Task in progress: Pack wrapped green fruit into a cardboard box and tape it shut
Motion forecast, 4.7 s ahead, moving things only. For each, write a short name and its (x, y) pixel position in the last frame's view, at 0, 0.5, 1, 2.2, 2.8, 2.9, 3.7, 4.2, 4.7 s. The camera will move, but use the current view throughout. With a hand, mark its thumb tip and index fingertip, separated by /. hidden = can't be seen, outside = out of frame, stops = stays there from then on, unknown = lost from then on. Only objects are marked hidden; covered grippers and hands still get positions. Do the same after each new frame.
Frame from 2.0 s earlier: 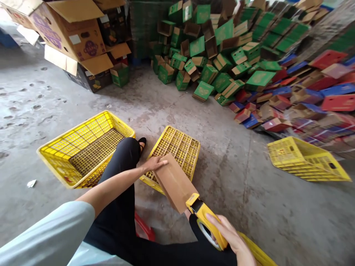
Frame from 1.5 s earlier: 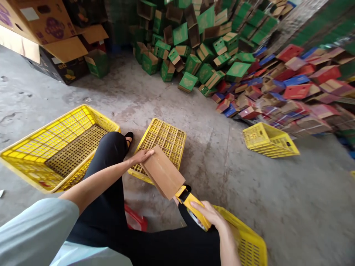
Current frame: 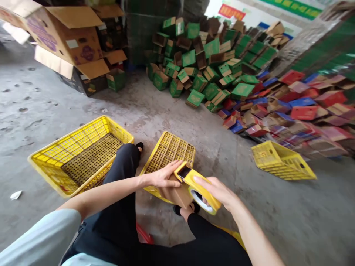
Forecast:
small brown cardboard box: (175, 191) (174, 193) (171, 193) (177, 181) (180, 183) (178, 183) (182, 183) stops
yellow tape dispenser: (198, 188) (200, 191) (198, 190) (205, 197) (205, 200) (205, 201) (209, 207) (208, 208) (213, 216)
left hand: (181, 186)/(183, 161) (182, 190)/(187, 161) (182, 191)/(190, 158) (176, 182)/(183, 160) (173, 192)/(185, 176) (173, 191)/(184, 177) (178, 204)/(190, 180) (178, 198)/(189, 180) (179, 203)/(192, 184)
right hand: (193, 176)/(198, 192) (195, 179)/(199, 193) (192, 177)/(198, 193) (202, 189)/(205, 200) (203, 192)/(204, 202) (204, 193)/(204, 202) (207, 198)/(207, 208) (209, 200)/(209, 211) (211, 207)/(210, 215)

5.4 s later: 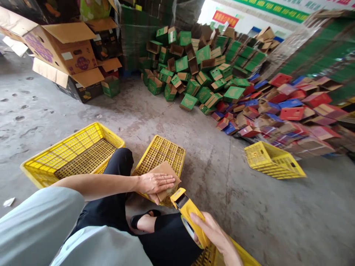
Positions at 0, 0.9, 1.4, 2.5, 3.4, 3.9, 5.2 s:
small brown cardboard box: (162, 183) (163, 185) (163, 183) (164, 188) (163, 190) (159, 188) (160, 187)
yellow tape dispenser: (190, 218) (193, 227) (196, 230) (186, 222) (186, 206) (166, 184) (165, 184)
left hand: (161, 204)/(174, 185) (161, 211)/(176, 197) (163, 208)/(178, 195) (167, 181)/(171, 167) (155, 163)/(160, 173) (151, 174)/(156, 167) (149, 189)/(156, 170)
right hand: (190, 211)/(192, 220) (191, 218)/(193, 226) (197, 224)/(196, 228) (182, 210)/(185, 226) (181, 196)/(185, 210) (161, 176)/(163, 185) (160, 176)/(163, 185)

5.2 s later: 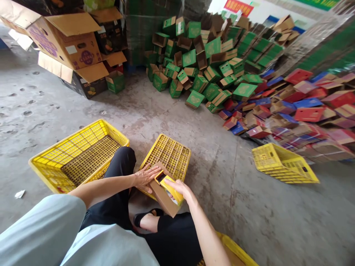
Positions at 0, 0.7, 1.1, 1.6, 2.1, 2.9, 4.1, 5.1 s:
yellow tape dispenser: (170, 188) (175, 196) (175, 195) (180, 201) (179, 201) (182, 207) (181, 209) (185, 218)
left hand: (153, 191)/(161, 172) (153, 190)/(161, 172) (157, 197)/(166, 179) (154, 197)/(165, 178) (158, 201)/(170, 185) (159, 196)/(168, 185) (155, 202)/(170, 186) (159, 210)/(175, 196)
right hand: (165, 179)/(168, 189) (172, 189)/(175, 200) (171, 188)/(173, 198) (176, 194)/(178, 205) (175, 193)/(178, 204) (178, 198)/(180, 210) (178, 200)/(180, 213) (182, 208)/(184, 221)

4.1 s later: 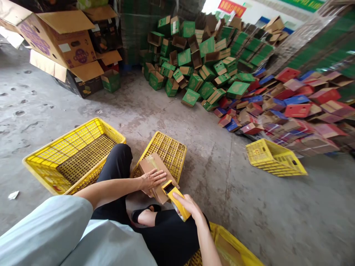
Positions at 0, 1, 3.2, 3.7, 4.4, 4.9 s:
small brown cardboard box: (158, 178) (158, 178) (162, 179) (157, 182) (156, 189) (161, 196)
yellow tape dispenser: (177, 200) (181, 208) (187, 216) (188, 219) (179, 197) (181, 207)
left hand: (152, 195)/(166, 179) (156, 203)/(171, 189) (156, 166)/(157, 156) (151, 157)/(148, 161) (156, 174)/(165, 164) (147, 205)/(168, 187)
right hand: (173, 192)/(175, 204) (177, 199)/(179, 211) (181, 204)/(185, 217) (184, 209)/(188, 222) (175, 189)/(179, 203) (177, 199)/(181, 210)

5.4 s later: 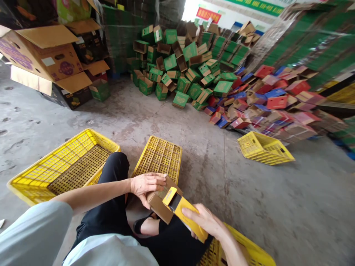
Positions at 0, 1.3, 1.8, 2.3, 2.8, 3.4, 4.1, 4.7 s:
small brown cardboard box: (163, 199) (153, 186) (154, 189) (155, 187) (154, 188) (154, 188) (153, 198) (157, 197)
yellow tape dispenser: (186, 214) (181, 211) (186, 217) (186, 219) (184, 218) (182, 217) (157, 192) (158, 190)
left hand: (148, 211)/(163, 190) (144, 204)/(159, 188) (148, 217)/(165, 195) (152, 218)/(169, 197) (152, 214)/(168, 193) (151, 167)/(154, 170) (143, 166)/(147, 168) (148, 186)/(152, 169)
right hand: (182, 208)/(187, 220) (179, 205)/(182, 215) (182, 209)/(186, 220) (184, 213)/(187, 223) (179, 211)/(184, 222) (176, 207)/(181, 221) (154, 185)/(157, 197) (152, 184)/(155, 194)

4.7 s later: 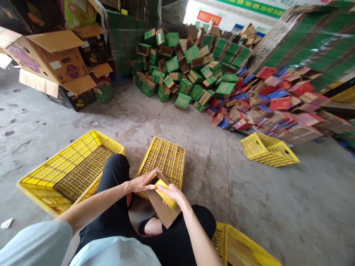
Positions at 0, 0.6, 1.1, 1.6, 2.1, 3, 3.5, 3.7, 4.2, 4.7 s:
yellow tape dispenser: (164, 191) (163, 191) (167, 195) (169, 199) (170, 200) (174, 207) (171, 212) (173, 214) (176, 223) (176, 222)
left hand: (154, 187)/(157, 170) (154, 185)/(156, 171) (154, 188)/(156, 171) (154, 195)/(158, 173) (154, 199)/(162, 179) (154, 198)/(162, 178) (148, 207)/(163, 186) (148, 204)/(163, 188) unknown
right hand: (158, 185)/(161, 196) (159, 183)/(160, 192) (163, 187)/(165, 198) (166, 192)/(167, 202) (166, 192)/(169, 203) (171, 199)/(172, 210) (168, 203)/(168, 216) (169, 204)/(169, 217) (173, 212)/(174, 225) (174, 211)/(174, 225)

